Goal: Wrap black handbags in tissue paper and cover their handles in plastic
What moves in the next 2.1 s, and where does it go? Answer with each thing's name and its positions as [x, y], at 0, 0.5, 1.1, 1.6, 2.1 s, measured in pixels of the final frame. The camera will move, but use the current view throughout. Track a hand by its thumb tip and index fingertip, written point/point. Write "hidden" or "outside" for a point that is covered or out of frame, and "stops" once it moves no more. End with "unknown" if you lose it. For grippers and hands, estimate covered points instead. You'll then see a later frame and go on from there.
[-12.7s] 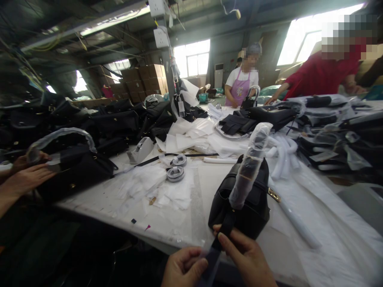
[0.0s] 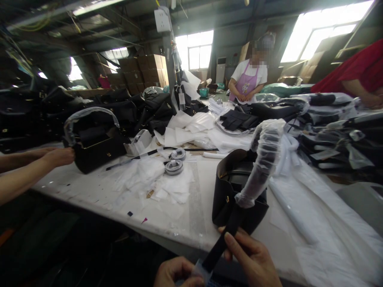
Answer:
small clear plastic sleeve: [212, 254] [221, 255] [229, 245] [225, 240] [226, 241]
right hand: [225, 236]/[220, 247] [230, 229]/[224, 242] [235, 227]/[230, 228] [230, 219]/[234, 239] [227, 215]/[235, 239]

